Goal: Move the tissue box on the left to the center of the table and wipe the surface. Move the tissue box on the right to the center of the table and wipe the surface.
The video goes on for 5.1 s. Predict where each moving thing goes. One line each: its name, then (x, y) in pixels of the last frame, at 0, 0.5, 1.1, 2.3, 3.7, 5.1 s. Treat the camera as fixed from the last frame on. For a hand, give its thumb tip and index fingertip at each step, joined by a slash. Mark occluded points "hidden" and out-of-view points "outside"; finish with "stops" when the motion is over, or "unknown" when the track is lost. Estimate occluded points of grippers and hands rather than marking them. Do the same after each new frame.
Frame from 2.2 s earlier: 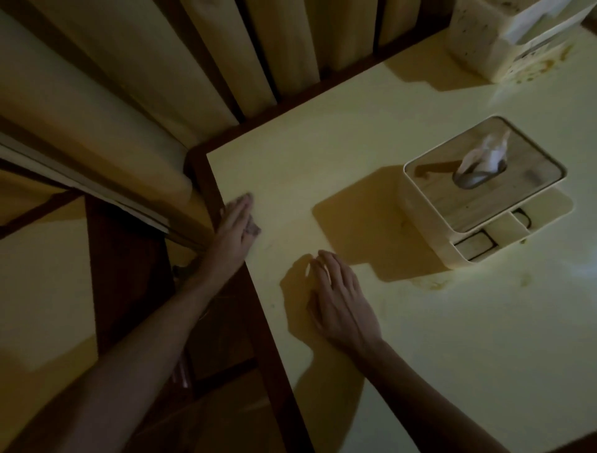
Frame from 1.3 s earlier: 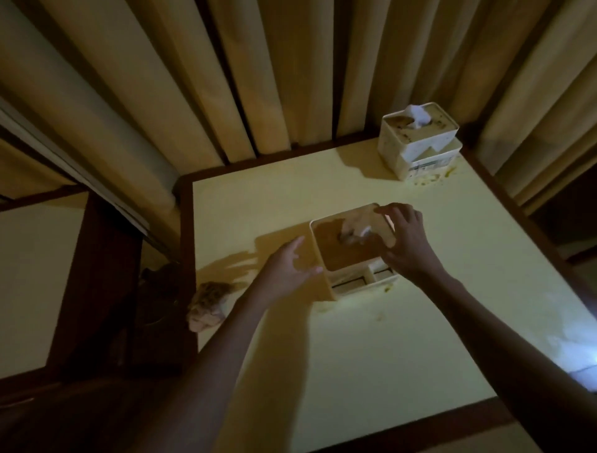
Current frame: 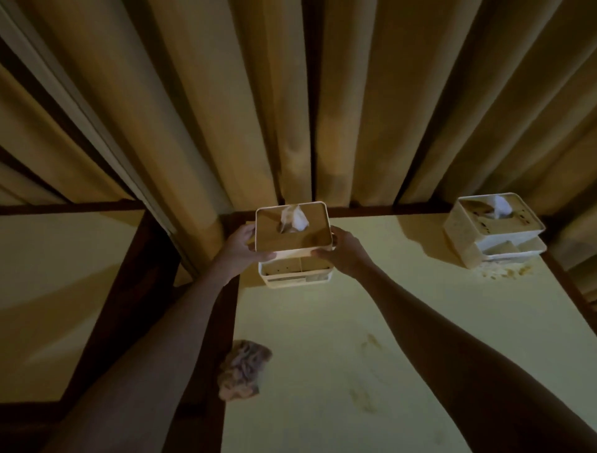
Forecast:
clean white tissue box with wooden lid: (294, 242) (274, 236) stops
stained white tissue box with wooden lid: (494, 230) (494, 230) (494, 230) (494, 230) (440, 347) (430, 397)
crumpled cleaning cloth: (243, 370) (243, 370) (243, 370) (243, 370) (243, 370) (292, 381)
left hand: (276, 256)/(260, 226) (257, 248)/(242, 220) (259, 312)/(245, 292) (498, 265)/(463, 243) (416, 370)/(397, 335) (307, 423)/(299, 387)
right hand: (311, 250)/(316, 234) (290, 243)/(296, 226) (315, 280)/(325, 261) (550, 265)/(554, 251) (473, 364)/(474, 328) (431, 369)/(422, 321)

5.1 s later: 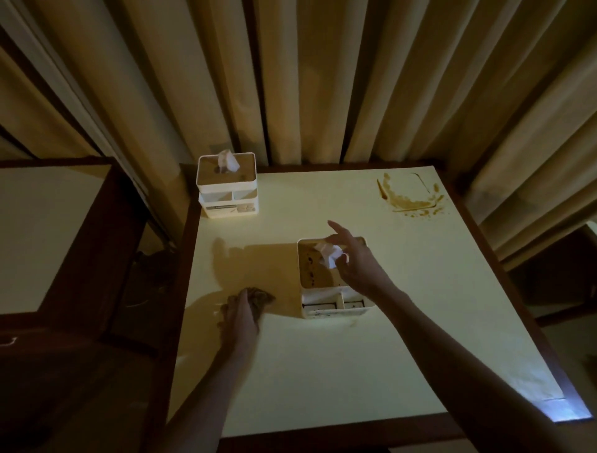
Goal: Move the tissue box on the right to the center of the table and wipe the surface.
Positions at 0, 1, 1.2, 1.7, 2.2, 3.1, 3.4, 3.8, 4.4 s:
crumpled cleaning cloth: (247, 305) (289, 244) (297, 240) (302, 253) (303, 253) (304, 271) (301, 275) (291, 271) (290, 249)
left hand: (248, 311)/(244, 289) (296, 250)/(279, 229) (304, 247)/(293, 223) (315, 263)/(309, 249) (308, 253)/(315, 236) (309, 271)/(317, 262) (310, 281)/(308, 261) (308, 269)/(298, 256) (298, 254)/(296, 237)
right hand: (337, 257)/(331, 221) (354, 259)/(344, 253) (371, 261)/(365, 246) (362, 276)/(360, 236) (362, 280)/(360, 238) (360, 279)/(361, 239) (367, 253)/(364, 237) (370, 249)/(363, 239) (361, 290)/(351, 249)

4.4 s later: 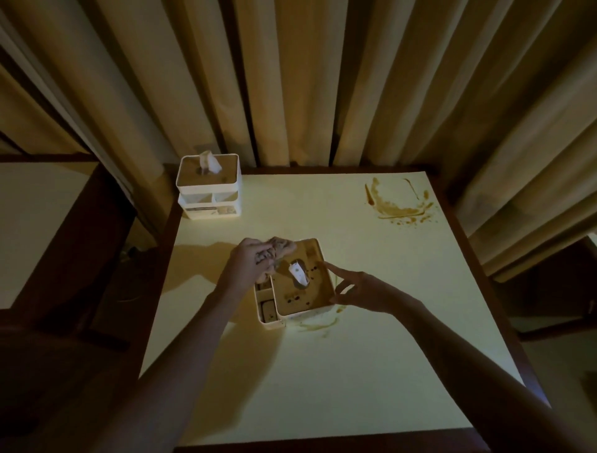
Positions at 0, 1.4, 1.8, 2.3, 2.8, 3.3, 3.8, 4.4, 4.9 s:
stained white tissue box with wooden lid: (297, 283) (296, 281) (295, 279) (296, 279) (306, 278) (307, 277) (306, 276) (300, 274) (295, 277)
crumpled cleaning cloth: (273, 252) (279, 260) (289, 299) (286, 295) (274, 264) (305, 297) (301, 292) (273, 256) (256, 258)
left hand: (268, 262)/(268, 244) (274, 268)/(274, 265) (285, 316)/(286, 301) (280, 305)/(280, 288) (268, 276)/(270, 254) (301, 317)/(302, 312) (296, 302)/(298, 304) (266, 264)/(268, 252) (258, 263)/(255, 242)
right hand: (330, 301)/(323, 258) (327, 304)/(317, 248) (330, 304)/(317, 247) (316, 245)/(307, 238) (343, 276)/(328, 247) (340, 279)/(326, 241) (339, 278)/(325, 243) (327, 286)/(327, 249) (325, 280)/(316, 243)

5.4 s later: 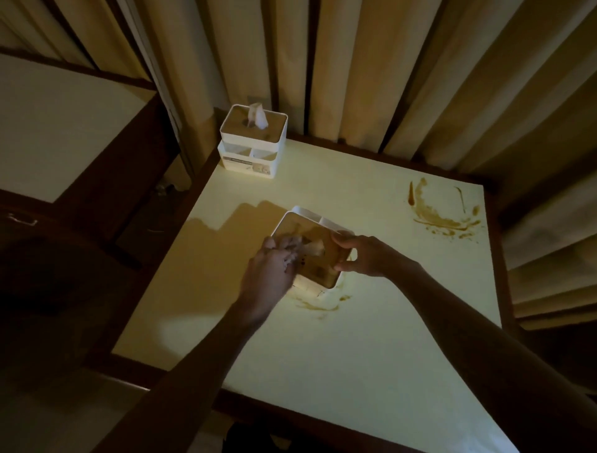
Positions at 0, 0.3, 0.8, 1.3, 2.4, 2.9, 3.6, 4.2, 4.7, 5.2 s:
stained white tissue box with wooden lid: (309, 250) (307, 249) (305, 249) (312, 251) (288, 255) (284, 256) (282, 258) stops
crumpled cleaning cloth: (291, 249) (310, 264) (316, 268) (272, 243) (256, 250) (271, 294) (241, 297) (302, 300) (244, 289) (263, 301)
left hand: (293, 258)/(293, 252) (317, 271)/(312, 270) (321, 283)/(316, 279) (268, 251)/(269, 241) (255, 260)/(253, 247) (271, 291)/(276, 290) (250, 297)/(247, 291) (307, 303)/(300, 299) (243, 295)/(239, 291) (262, 298)/(255, 294)
right hand: (334, 267)/(331, 230) (337, 261)/(328, 230) (349, 248)/(332, 227) (347, 247)/(332, 227) (323, 257)/(310, 241) (324, 255)/(310, 240) (297, 272)/(287, 252) (297, 273)/(290, 256) stops

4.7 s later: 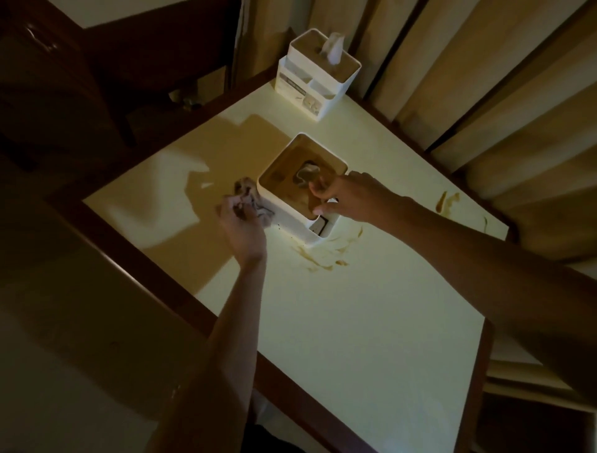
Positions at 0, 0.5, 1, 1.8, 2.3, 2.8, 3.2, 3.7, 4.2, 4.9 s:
stained white tissue box with wooden lid: (303, 187) (301, 187) (300, 186) (303, 187) (331, 206) (335, 208) (335, 206) (336, 204) (338, 205) (355, 206)
crumpled cleaning cloth: (250, 202) (263, 226) (279, 236) (247, 190) (292, 241) (292, 188) (306, 232) (307, 246) (287, 201) (273, 200)
left hand: (247, 208)/(244, 202) (263, 221)/(257, 215) (295, 248)/(279, 229) (256, 197)/(269, 186) (300, 249)/(303, 219) (300, 184)/(305, 178) (312, 236)/(314, 237) (313, 257)/(310, 253) (286, 205)/(284, 199) (276, 199)/(275, 190)
right hand: (311, 209)/(312, 195) (312, 208)/(311, 193) (312, 207)/(310, 193) (315, 208)/(317, 206) (353, 209)/(350, 191) (334, 215)/(329, 187) (334, 213)/(328, 183) (334, 213)/(327, 184) (333, 212)/(326, 184) (365, 238)/(348, 201)

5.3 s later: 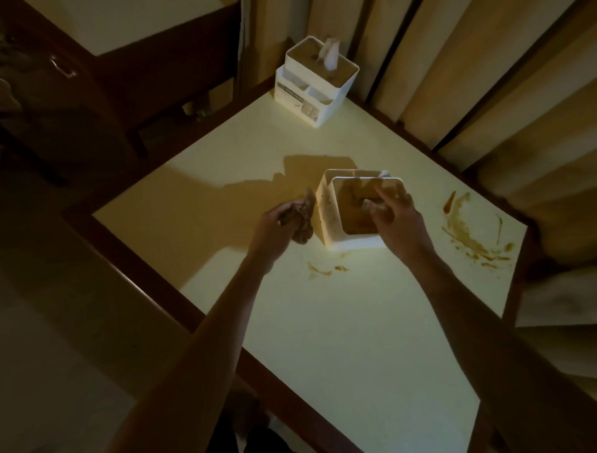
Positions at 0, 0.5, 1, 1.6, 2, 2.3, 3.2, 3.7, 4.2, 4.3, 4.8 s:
stained white tissue box with wooden lid: (362, 208) (367, 210) (368, 209) (369, 207) (369, 208) (370, 234) (371, 234) (361, 218) (359, 211) stops
crumpled cleaning cloth: (299, 219) (323, 201) (313, 195) (314, 202) (319, 217) (294, 236) (276, 211) (327, 167) (311, 210) (310, 225) (317, 202)
left hand: (301, 215)/(309, 210) (326, 200)/(325, 202) (313, 192)/(318, 192) (311, 204)/(316, 203) (319, 221)/(325, 220) (290, 235)/(299, 232) (274, 203)/(277, 200) (317, 161)/(333, 155) (314, 216)/(314, 215) (309, 236)/(308, 234) (319, 199)/(323, 201)
right hand: (368, 201)/(372, 178) (359, 219)/(368, 188) (361, 219)/(367, 187) (362, 220)/(367, 188) (360, 219)/(365, 189) (375, 256)/(369, 219) (374, 221)/(376, 207) (356, 208)/(372, 187) (354, 202)/(367, 176) (355, 199)/(369, 176) (355, 196)/(367, 173)

